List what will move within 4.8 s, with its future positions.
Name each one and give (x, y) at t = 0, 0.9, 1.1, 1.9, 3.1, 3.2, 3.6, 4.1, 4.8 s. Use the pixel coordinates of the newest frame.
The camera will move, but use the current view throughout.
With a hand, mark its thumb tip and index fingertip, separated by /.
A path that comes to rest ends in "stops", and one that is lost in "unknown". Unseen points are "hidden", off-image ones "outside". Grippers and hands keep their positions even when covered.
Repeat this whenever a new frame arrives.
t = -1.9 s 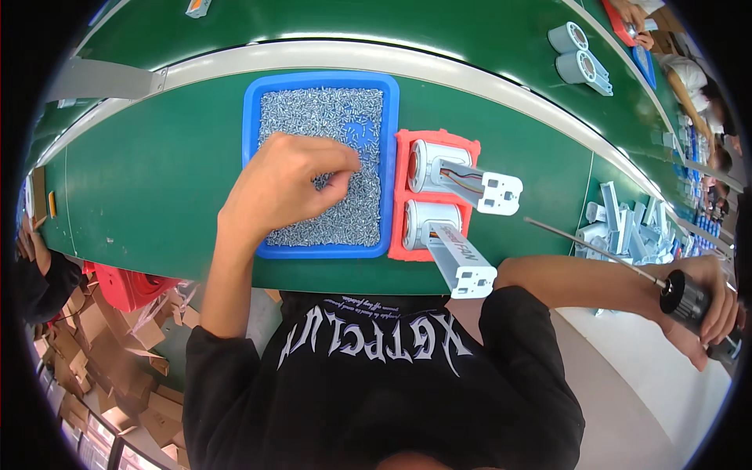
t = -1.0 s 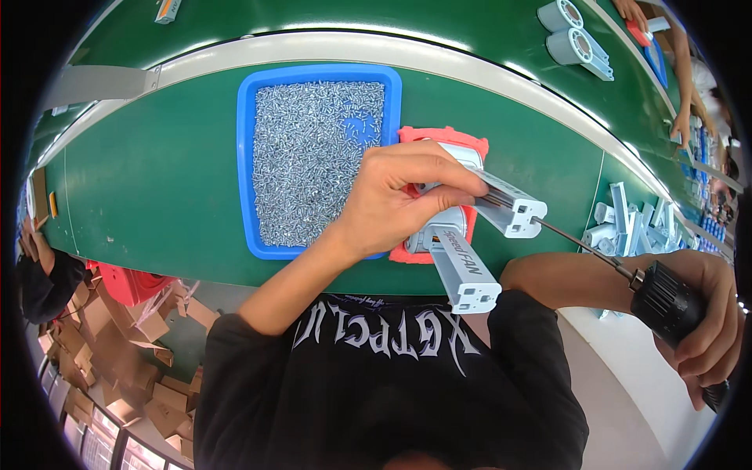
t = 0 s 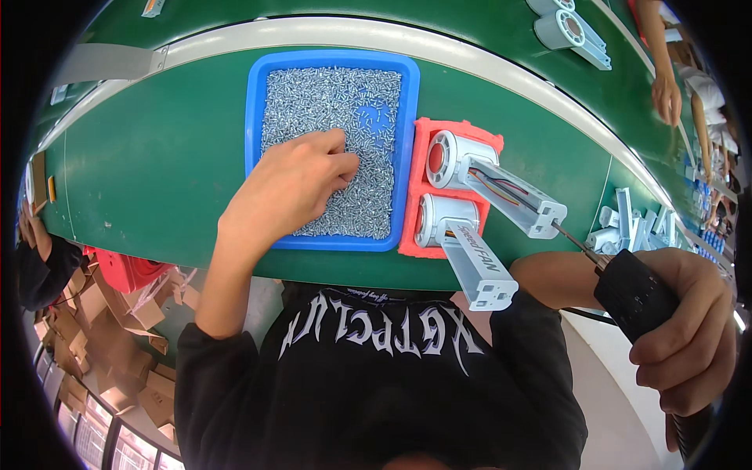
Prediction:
black electric screwdriver: (649, 315) (651, 287) (669, 296) (676, 305) (650, 270) (654, 264) (687, 293) (682, 292) (644, 309)
left hand: (338, 179)/(332, 178) (456, 169)/(477, 164) (457, 172)/(478, 165) (466, 194)/(490, 191) (372, 178)/(380, 175) (403, 172)/(414, 168) (451, 173)/(469, 167) (467, 196)/(484, 191) (357, 201)/(355, 196)

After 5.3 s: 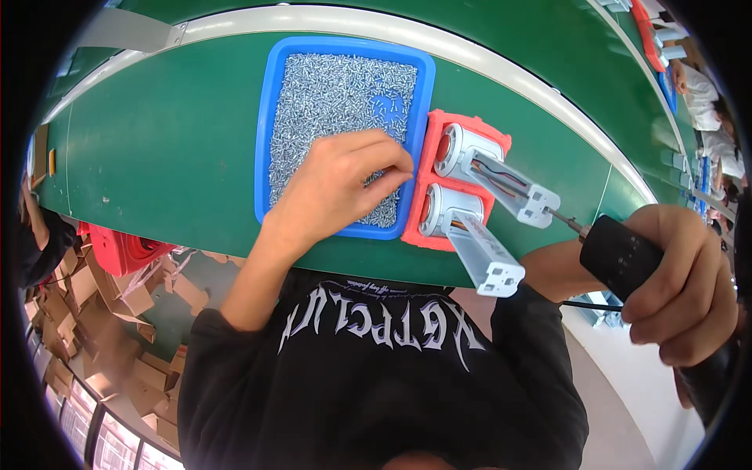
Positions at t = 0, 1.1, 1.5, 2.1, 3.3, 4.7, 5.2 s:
black electric screwdriver: (640, 275) (654, 342) (656, 342) (619, 344) (613, 339) (639, 351) (637, 346)
left hand: (390, 178)/(394, 176) (470, 230)/(484, 228) (478, 241)/(490, 235) (352, 204)/(360, 194) (450, 222)/(466, 217) (462, 238)/(477, 234) (456, 238)/(470, 230)

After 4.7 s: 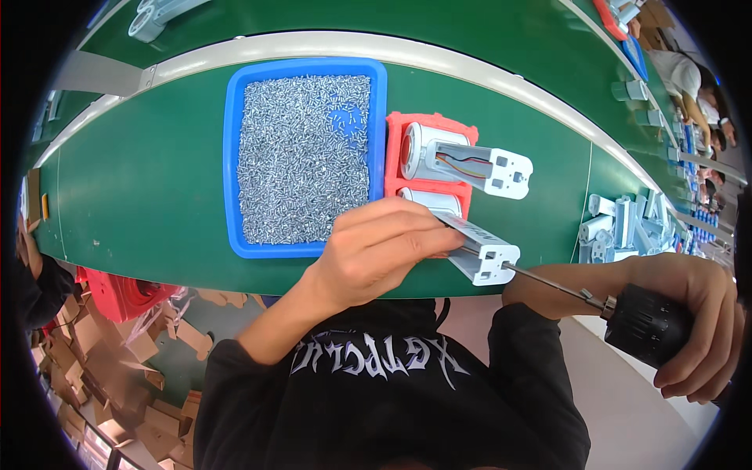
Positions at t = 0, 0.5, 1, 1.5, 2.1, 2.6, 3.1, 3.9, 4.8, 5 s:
black electric screwdriver: (658, 331) (656, 324) (629, 321) (628, 289) (673, 302) (670, 304) (665, 306) (626, 323) (639, 104) (522, 51)
light blue handheld fan assembly: (458, 162) (458, 162) (458, 162) (458, 162) (458, 162) (458, 162) (458, 162) (458, 162) (468, 158) (443, 172)
light blue handheld fan assembly: (463, 240) (463, 240) (463, 240) (463, 240) (463, 240) (463, 240) (463, 240) (463, 240) (455, 235) (439, 232)
left hand: (438, 247)/(451, 239) (428, 246)/(439, 234) (328, 223)/(329, 212) (398, 211)/(408, 206) (435, 234)/(448, 224) (440, 234)/(457, 227) (445, 255)/(451, 240) (425, 246)/(441, 212) (432, 239)/(447, 215) (412, 241)/(432, 209)

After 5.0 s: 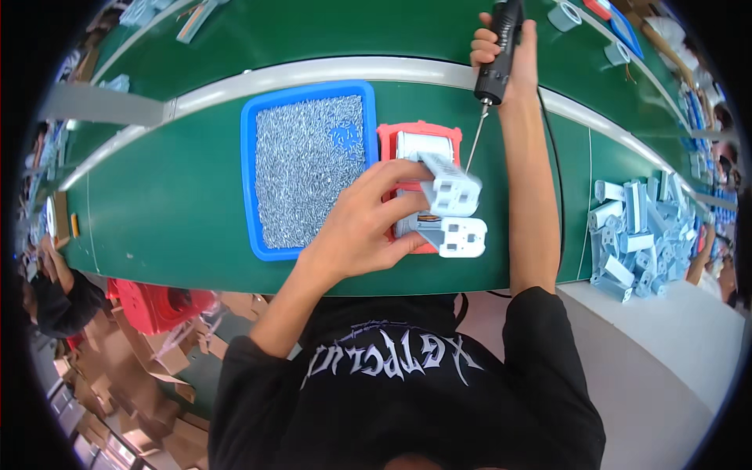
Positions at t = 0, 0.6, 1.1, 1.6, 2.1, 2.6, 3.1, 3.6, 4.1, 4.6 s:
black electric screwdriver: (499, 49) (495, 55) (461, 74) (466, 100) stops
light blue handheld fan assembly: (435, 174) outside (282, 5) stops
light blue handheld fan assembly: (435, 229) (321, 9) (283, 26) stops
light blue round fan head with wires: (565, 16) (565, 16) (565, 16) outside (419, 146) (421, 169) (424, 163) (428, 157) stops
light blue round fan head with wires: (617, 54) (617, 54) (617, 54) (617, 54) (617, 54) (573, 23) (563, 79) (418, 213) stops
light blue fan handle shell: hidden hidden hidden hidden hidden hidden hidden hidden (604, 216) (590, 197)
light blue fan handle shell: hidden hidden hidden hidden hidden hidden hidden hidden (607, 192) (606, 172)
left hand: (412, 239)/(425, 208) (321, 4)/outside outside (528, 12)/outside (411, 174)/(433, 121) (422, 192)/(441, 140) (417, 185)/(431, 148) (418, 178)/(429, 143) (408, 177)/(425, 168) (417, 168)/(433, 162)
right hand: (520, 13)/(478, 11) (519, 43)/(485, 27) (438, 63)/(441, 63) (455, 79)/(455, 84) (563, 64)/(558, 56) (554, 17)/(583, 29) (545, 97)/(574, 65) (415, 246)/(411, 201) (620, 195)/(626, 167) (605, 186)/(603, 154)

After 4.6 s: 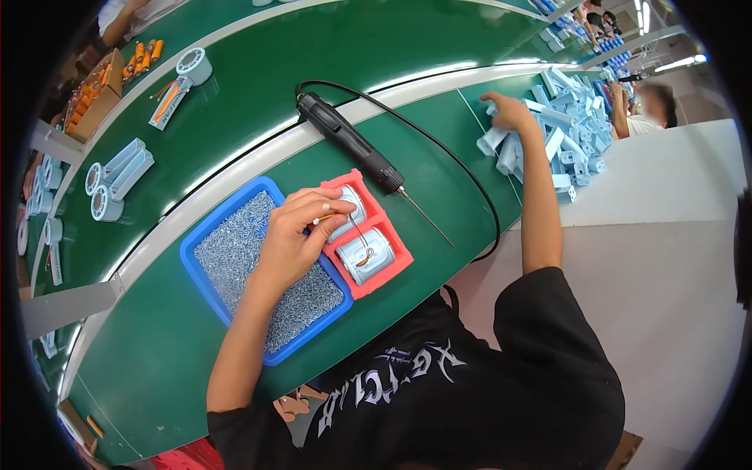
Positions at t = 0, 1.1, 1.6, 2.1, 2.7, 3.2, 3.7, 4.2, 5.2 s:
light blue round fan head with wires: (344, 211) (344, 211) (344, 211) (344, 211) (344, 211) (338, 215) (339, 213) (341, 212) (330, 217)
light blue fan handle shell: (493, 139) (443, 137) (424, 168) (399, 168) (379, 230) (366, 207) (340, 206) stops
light blue fan handle shell: (493, 109) (437, 109) (426, 118) (426, 118) (426, 118) (426, 118) (426, 118) (426, 118) (441, 110)
left hand: (340, 221)/(349, 209) (345, 221)/(352, 211) (346, 220)/(350, 212) (349, 217)/(351, 210) (353, 216)/(353, 207) (346, 227)/(334, 200) (358, 229)/(323, 201) (352, 230)/(323, 200) (376, 278)/(367, 256)
right hand: (500, 121)/(483, 97) (457, 150)/(457, 134) (433, 180)/(420, 160) (399, 196)/(385, 148) (374, 269)/(361, 201) (366, 231)/(351, 199) (367, 210)/(341, 194) (373, 217)/(347, 198) (451, 120)/(447, 93)

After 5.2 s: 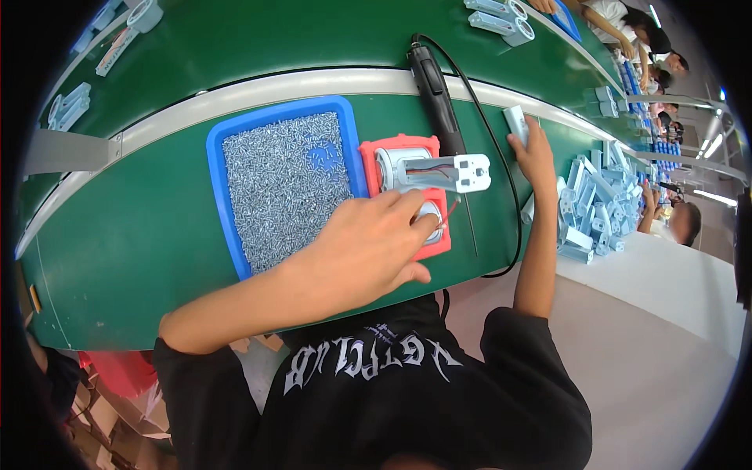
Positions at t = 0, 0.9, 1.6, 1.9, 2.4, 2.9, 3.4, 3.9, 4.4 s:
black electric screwdriver: (437, 102) (437, 102) (437, 102) (437, 102) (437, 102) (437, 102) (437, 102) (588, 101) (665, 237)
light blue round fan head with wires: (428, 223) (428, 223) (428, 223) (413, 227) (408, 229) (405, 232) (414, 222) stops
light blue fan handle shell: (517, 126) (515, 231) (504, 278) (462, 254) (444, 241) (429, 241) (456, 242) stops
left hand: (413, 253)/(414, 226) (422, 246)/(439, 234) (422, 248)/(435, 234) (410, 249)/(418, 212) (407, 244)/(404, 202) (411, 248)/(407, 207) (385, 247)/(388, 203) (299, 209)/(299, 201) (322, 229)/(328, 220)
right hand: (517, 139)/(526, 114) (537, 235)/(525, 164) (479, 306)/(519, 243) (438, 270)/(450, 228) (440, 239)/(427, 216) (438, 241)/(422, 219) (456, 146)/(468, 116) (609, 110)/(586, 63) (692, 261)/(718, 221)

